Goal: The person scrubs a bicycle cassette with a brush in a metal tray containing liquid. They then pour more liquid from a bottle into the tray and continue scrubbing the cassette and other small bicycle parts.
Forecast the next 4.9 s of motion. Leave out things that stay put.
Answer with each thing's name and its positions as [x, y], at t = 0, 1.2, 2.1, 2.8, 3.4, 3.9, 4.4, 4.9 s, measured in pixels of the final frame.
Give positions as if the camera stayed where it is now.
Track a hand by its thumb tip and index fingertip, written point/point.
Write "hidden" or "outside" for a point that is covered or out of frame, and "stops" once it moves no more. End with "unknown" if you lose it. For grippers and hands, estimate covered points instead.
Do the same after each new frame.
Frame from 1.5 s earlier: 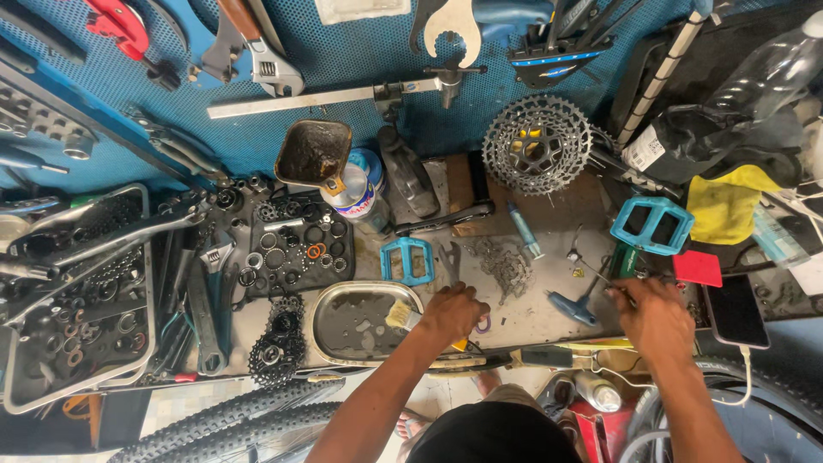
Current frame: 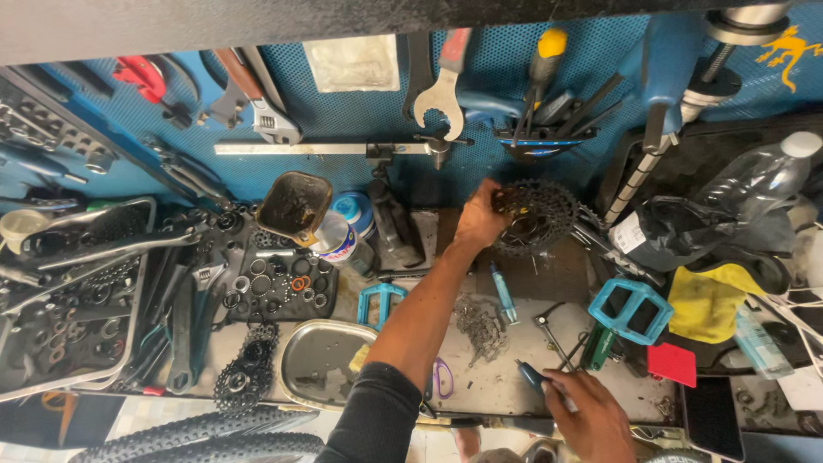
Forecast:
large bicycle cassette: [531, 215] [304, 344] [341, 341] [345, 340] [347, 333] [346, 325] [349, 323] [353, 320]
yellow-handled brush: [364, 356] [353, 403] [332, 414] [334, 415] [356, 374] [297, 422] [316, 409] [311, 414]
left hand: [512, 215]/[498, 187] [298, 338]/[275, 314] [343, 306]/[344, 287] [345, 305]/[347, 286] [340, 301]/[342, 288] [339, 300]/[340, 283] [339, 296]/[338, 277] [342, 299]/[341, 282]
right hand: [545, 390]/[548, 374] [406, 389]/[409, 363] [371, 374]/[368, 357] [370, 374]/[374, 358] [378, 355]/[384, 348] [342, 389]/[339, 369] [352, 384]/[338, 371] [348, 377]/[346, 344]

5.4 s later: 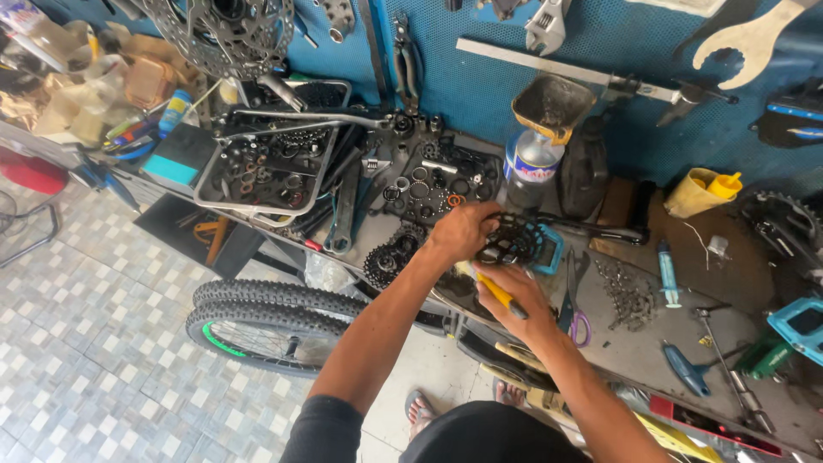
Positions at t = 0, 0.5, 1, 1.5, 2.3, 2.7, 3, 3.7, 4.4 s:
yellow-handled brush: [491, 287] [506, 293] [508, 285] [486, 283] [479, 292] [490, 284] [490, 284] [472, 295] [480, 296]
left hand: [495, 222]/[498, 211] [501, 222]/[505, 206] [503, 225]/[510, 209] [503, 222]/[508, 207] [505, 219]/[508, 205] [502, 221]/[506, 208] [503, 220]/[507, 207] [508, 222]/[513, 207] [508, 222]/[516, 207]
right hand: [484, 292]/[481, 264] [504, 308]/[494, 288] [508, 303]/[496, 282] [475, 289]/[473, 271] [477, 294]/[472, 277] [475, 294]/[472, 277] [475, 290]/[474, 272] [463, 293]/[462, 278] [470, 295]/[470, 278]

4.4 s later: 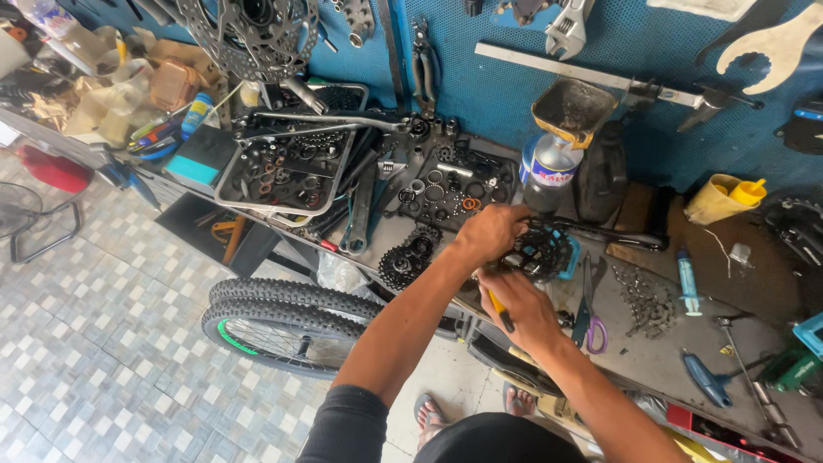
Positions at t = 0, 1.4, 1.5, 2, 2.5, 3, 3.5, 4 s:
large bicycle cassette: [532, 252] [525, 254] [524, 255] [531, 249] [520, 253] [486, 265] [502, 252] [529, 254]
yellow-handled brush: [494, 300] [488, 300] [490, 307] [487, 298] [504, 311] [517, 311] [534, 318] [493, 293]
left hand: [523, 226]/[531, 211] [517, 224]/[524, 209] [520, 223]/[525, 207] [519, 226]/[523, 211] [517, 224]/[518, 213] [540, 250]/[518, 222] [505, 229]/[512, 213] [521, 234]/[532, 214]
right hand: [484, 298]/[484, 281] [483, 300]/[480, 284] [483, 304]/[480, 290] [487, 305]/[482, 282] [502, 316]/[497, 298] [515, 316]/[511, 299] [530, 323]/[523, 307] [486, 297]/[485, 279]

